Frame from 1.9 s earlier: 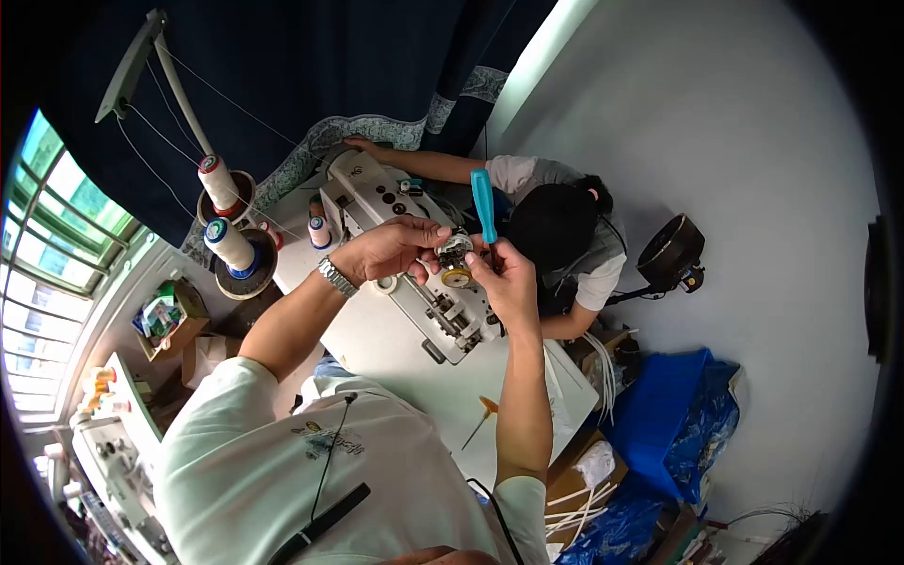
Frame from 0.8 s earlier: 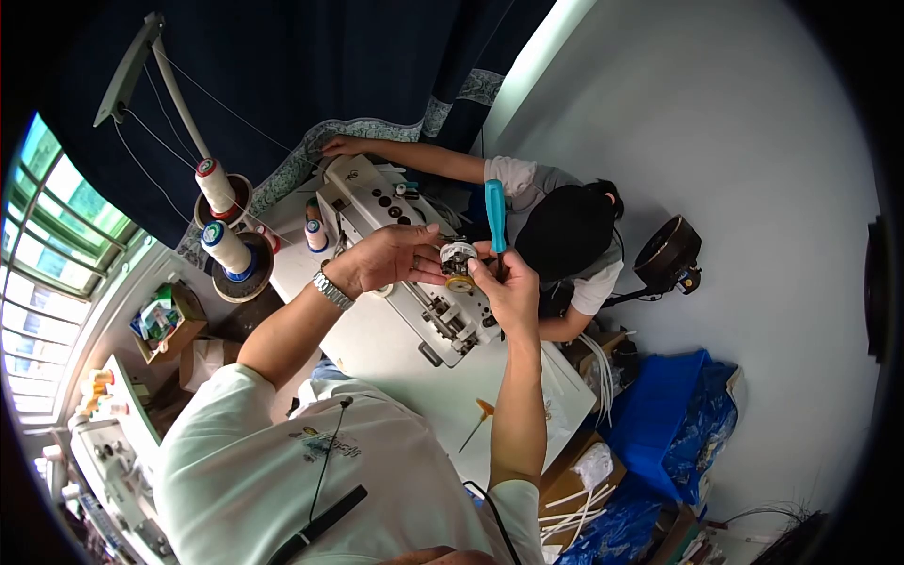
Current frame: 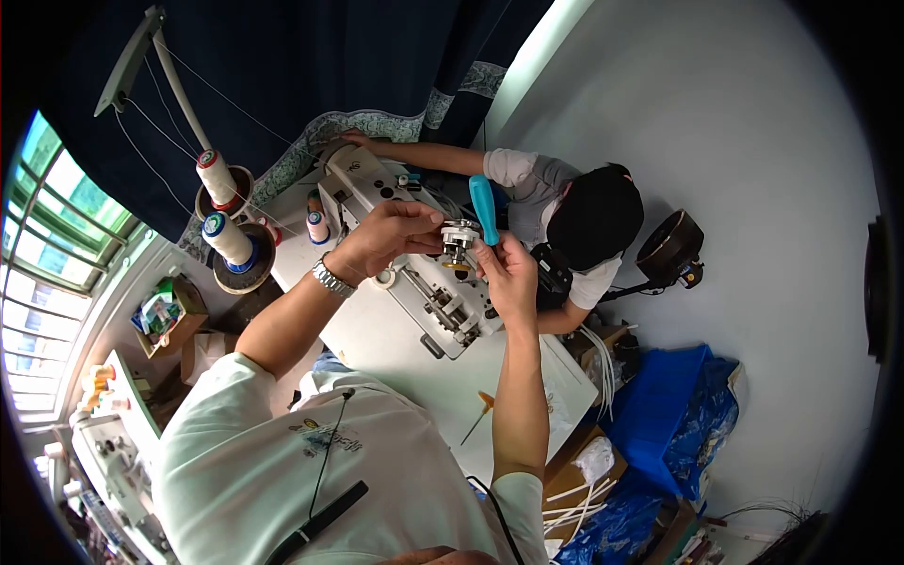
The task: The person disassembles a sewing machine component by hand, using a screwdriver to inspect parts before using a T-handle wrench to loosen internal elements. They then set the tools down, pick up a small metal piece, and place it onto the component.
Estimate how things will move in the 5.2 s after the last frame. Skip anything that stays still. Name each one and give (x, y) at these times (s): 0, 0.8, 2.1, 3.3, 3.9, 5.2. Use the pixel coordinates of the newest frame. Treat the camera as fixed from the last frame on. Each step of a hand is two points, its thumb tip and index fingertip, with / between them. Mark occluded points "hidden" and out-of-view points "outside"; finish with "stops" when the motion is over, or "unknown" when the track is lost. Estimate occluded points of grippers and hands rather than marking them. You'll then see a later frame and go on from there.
left hand: (435, 215)/(443, 221) (448, 206)/(445, 221) (448, 198)/(446, 221) (449, 208)/(442, 222) (456, 214)/(438, 224) (440, 237)/(456, 218)

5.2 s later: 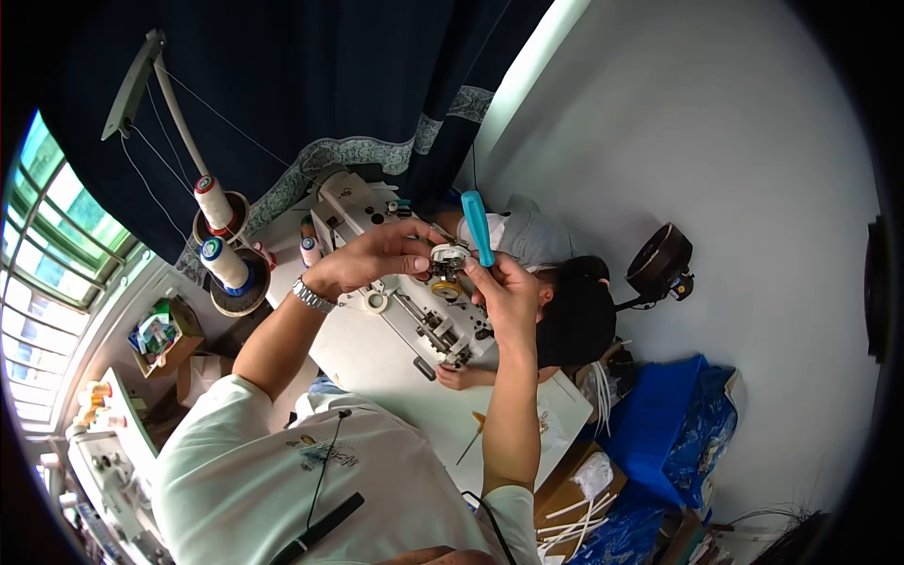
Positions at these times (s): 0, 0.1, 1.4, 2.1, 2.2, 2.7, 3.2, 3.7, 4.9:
metal bobbin winder assembly with yellow wheel: (449, 268) (450, 270) (474, 279) (505, 271) (509, 276) (513, 328) (507, 325) (483, 329) (477, 308)
teal-handled screwdriver: (480, 239) (483, 242) (512, 244) (539, 237) (546, 240) (574, 303) (567, 318) (534, 322) (513, 277)
left hand: (426, 261)/(442, 243) (426, 272)/(446, 239) (428, 279)/(445, 243) (352, 366)/(356, 360) (378, 395)/(382, 385) (486, 378)/(512, 298) (491, 328)/(512, 288) (470, 325)/(486, 295) (462, 264)/(482, 284)
right hand: (468, 260)/(468, 262) (470, 262)/(470, 259) (487, 277)/(477, 260) (506, 278)/(483, 266) (508, 286)/(497, 263) (522, 320)/(529, 305) (530, 324)/(528, 313) (505, 323)/(507, 320) (497, 299)/(503, 294)

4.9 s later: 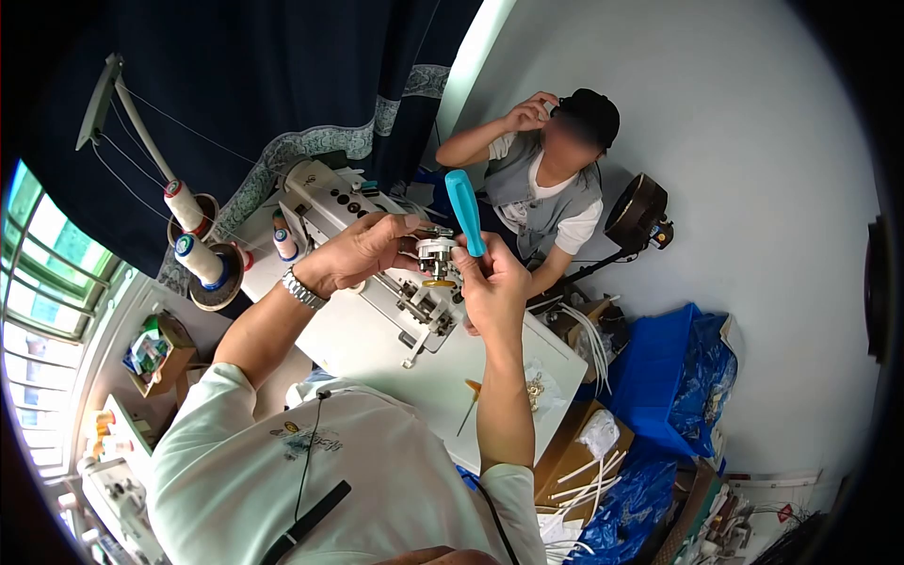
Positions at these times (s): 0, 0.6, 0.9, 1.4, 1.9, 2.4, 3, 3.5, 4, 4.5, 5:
metal bobbin winder assembly with yellow wheel: (436, 258) (436, 253) (440, 251) (436, 246) (403, 266) (327, 321) (320, 309) (333, 319) (323, 311) (330, 325) (301, 340)
teal-handled screwdriver: (469, 225) (464, 226) (478, 222) (467, 215) (481, 235) (359, 278) (410, 256) (329, 293) (327, 277) (324, 311) (350, 308)
left hand: (413, 215)/(439, 235) (415, 206)/(436, 231) (412, 212)/(430, 229) (412, 204)/(434, 220) (377, 228)/(406, 239) (307, 303)/(337, 297) (319, 317)/(322, 274) (336, 328)/(338, 267) (325, 319)/(335, 287) (333, 338)/(332, 317) (306, 347)/(309, 337)
right hand: (456, 248)/(462, 242) (454, 244)/(457, 239) (459, 241)/(458, 239) (455, 236)/(457, 235) (460, 254)/(453, 239) (353, 302)/(342, 300) (378, 284)/(381, 294) (345, 315)/(342, 306) (339, 307)/(335, 292) (341, 327)/(344, 312) (358, 328)/(366, 316)

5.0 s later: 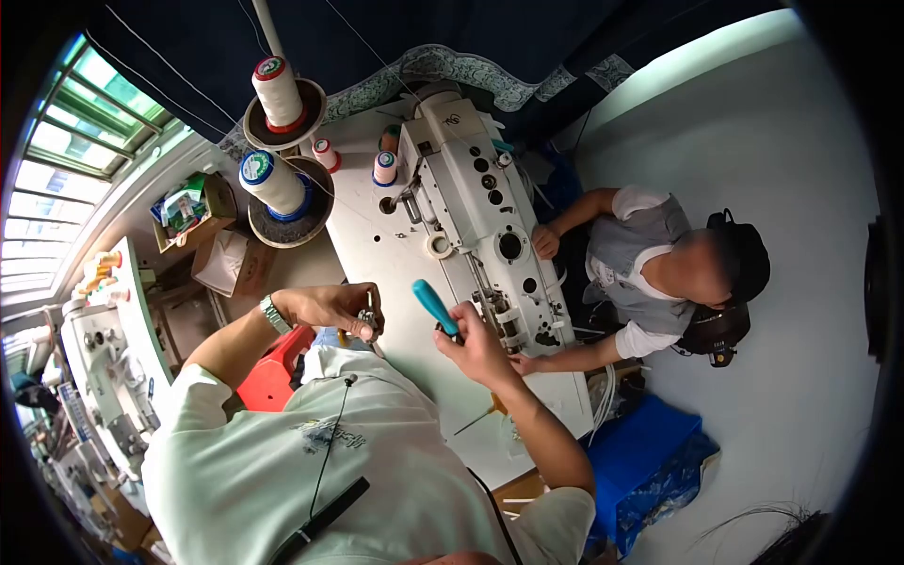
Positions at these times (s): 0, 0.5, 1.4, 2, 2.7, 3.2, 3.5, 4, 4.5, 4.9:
metal bobbin winder assembly with yellow wheel: (367, 323) (352, 323) (355, 312) (409, 389) (507, 454) (491, 454) (509, 447) (508, 453) (510, 474) (511, 464)
teal-handled screwdriver: (439, 314) (459, 270) (484, 224) (474, 425) (527, 432) (536, 436) stops
left hand: (371, 340)/(376, 319) (357, 326)/(358, 313) (358, 309)/(360, 297) (399, 393)/(413, 370) (510, 446)/(526, 439) (499, 433)/(508, 435) (492, 458)/(524, 429) (493, 452)/(525, 436) (489, 466)/(526, 462) (513, 438)/(519, 438)
right hand: (437, 335)/(450, 324) (448, 290)/(464, 277) (472, 249)/(506, 224) (466, 432)/(465, 436) (520, 442)/(524, 440) (500, 461)/(512, 454) (521, 455)/(523, 446) (517, 452)/(516, 441) (513, 476)/(519, 462) (525, 472)/(531, 456)

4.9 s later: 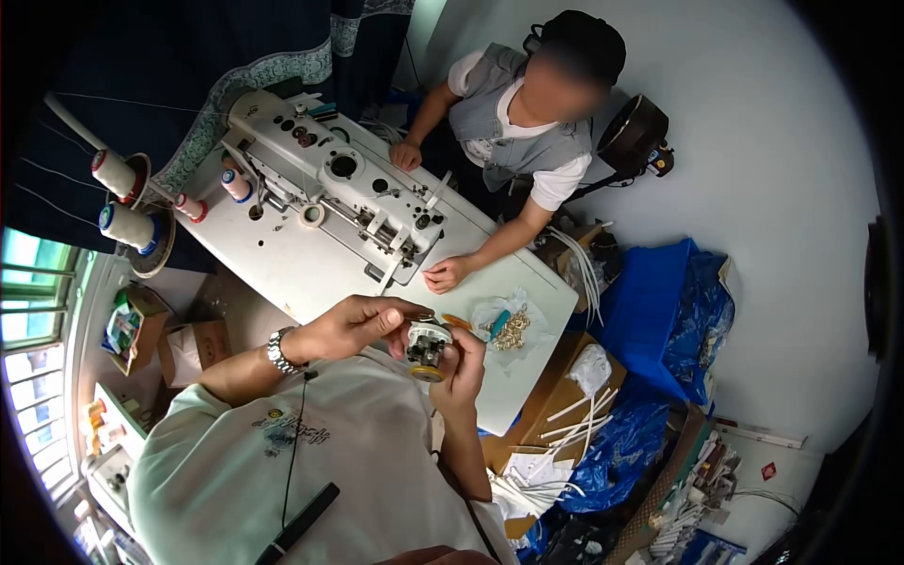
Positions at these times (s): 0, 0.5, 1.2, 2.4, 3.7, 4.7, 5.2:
metal bobbin winder assembly with yellow wheel: (428, 347) (417, 339) (412, 327) (417, 322) (424, 331) (429, 311) (424, 314)
left hand: (399, 312)/(423, 316) (398, 313)/(401, 331) (398, 274)/(406, 301) (400, 279)/(405, 297) (411, 300)/(410, 309) (407, 278)/(413, 289) (403, 277)/(401, 290)
right hand: (449, 349)/(452, 329) (453, 309)/(438, 316) (428, 293)/(409, 309) (436, 298)/(410, 301) (445, 327)/(430, 309) (460, 282)/(419, 290) (448, 282)/(417, 289)

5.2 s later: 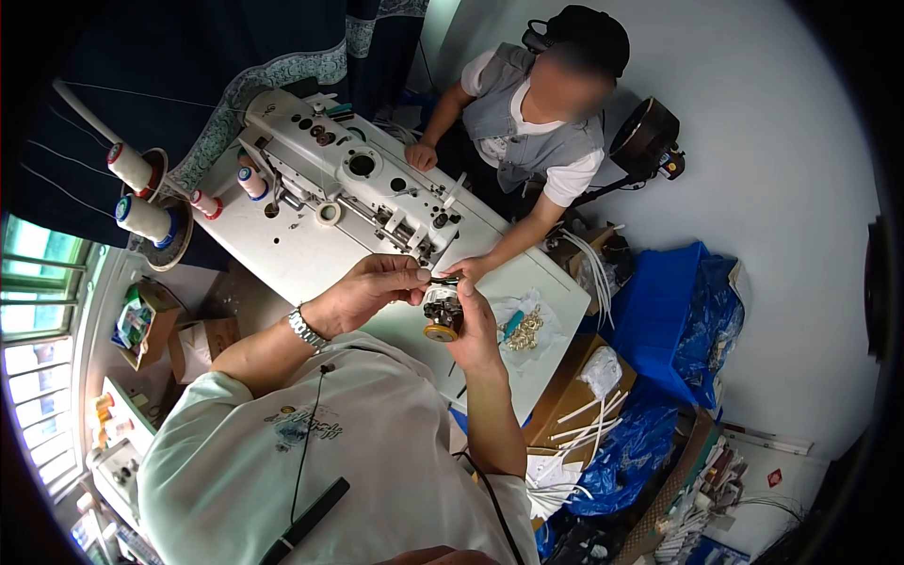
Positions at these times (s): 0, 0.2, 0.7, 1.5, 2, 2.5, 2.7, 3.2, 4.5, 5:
metal bobbin winder assembly with yellow wheel: (444, 309) (444, 308) (439, 304) (440, 299) (438, 302) (444, 308) (446, 312) (452, 329) (441, 329) (425, 329)
left hand: (424, 273)/(422, 286) (426, 275)/(420, 285) (421, 269)/(411, 279) (422, 270)/(420, 278) (419, 265)/(419, 273) (423, 275)/(426, 283) (424, 280)/(424, 289) (418, 311)/(429, 311) (414, 304)/(425, 304) (407, 300)/(417, 302)
right hand: (468, 279)/(437, 285) (467, 275)/(441, 289) (452, 274)/(440, 289) (459, 267)/(432, 274) (448, 268)/(441, 291) (457, 281)/(445, 296) (459, 290)/(446, 302) (424, 349)/(455, 313) (412, 341)/(452, 315) (409, 334)/(441, 316)

